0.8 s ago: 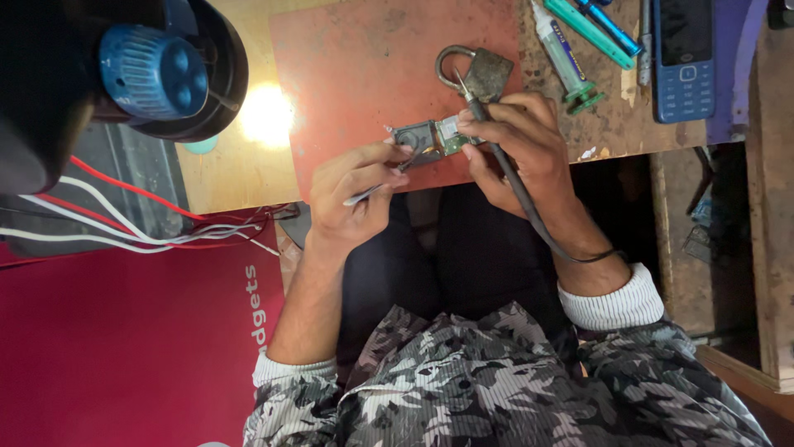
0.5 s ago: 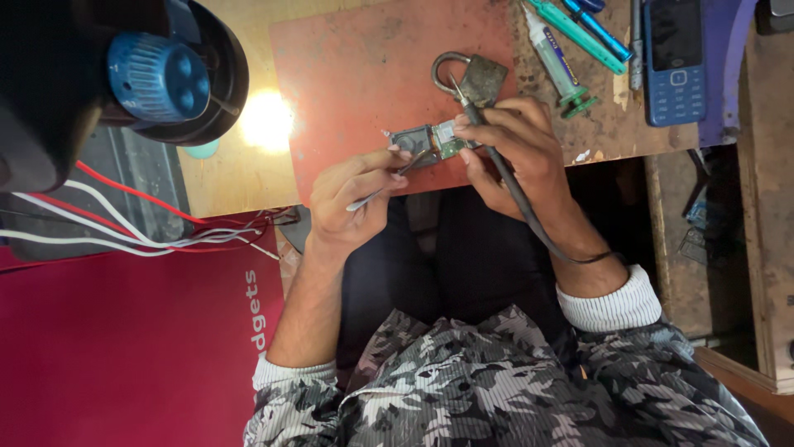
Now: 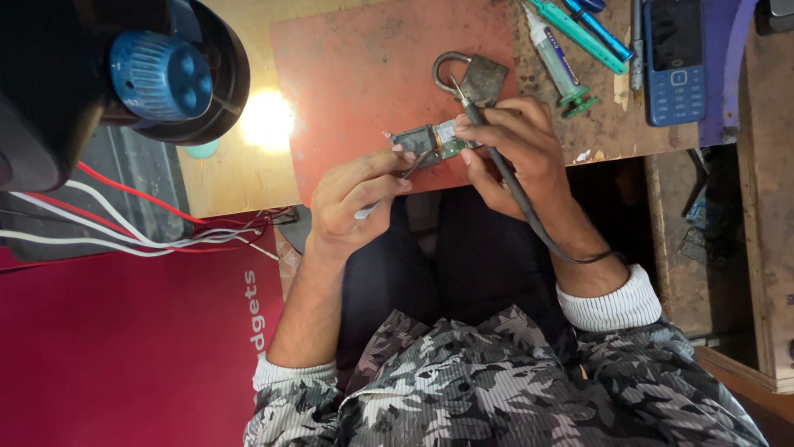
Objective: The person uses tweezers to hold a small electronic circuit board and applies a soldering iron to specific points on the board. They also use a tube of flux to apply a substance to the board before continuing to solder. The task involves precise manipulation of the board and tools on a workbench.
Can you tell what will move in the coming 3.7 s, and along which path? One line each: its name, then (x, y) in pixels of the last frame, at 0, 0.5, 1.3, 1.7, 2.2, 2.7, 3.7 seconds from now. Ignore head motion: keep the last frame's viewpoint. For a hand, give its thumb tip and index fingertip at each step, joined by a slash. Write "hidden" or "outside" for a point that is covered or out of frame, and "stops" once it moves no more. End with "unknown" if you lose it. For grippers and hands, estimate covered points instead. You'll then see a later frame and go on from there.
black soldering iron: (504, 171) (503, 180) (516, 181) (534, 184) (552, 192) (556, 196) (557, 197)
metal tweezers: (395, 185) (395, 192) (384, 179) (386, 177) stops
left hand: (400, 178)/(398, 178) (398, 185)/(396, 189) (392, 169)/(387, 172) (393, 170)/(391, 168) stops
right hand: (470, 153)/(464, 128) (474, 164)/(460, 145) (479, 161)/(469, 142) (491, 150)/(478, 138) (495, 166)/(496, 155) (496, 169)/(496, 163) (498, 169)/(498, 163)

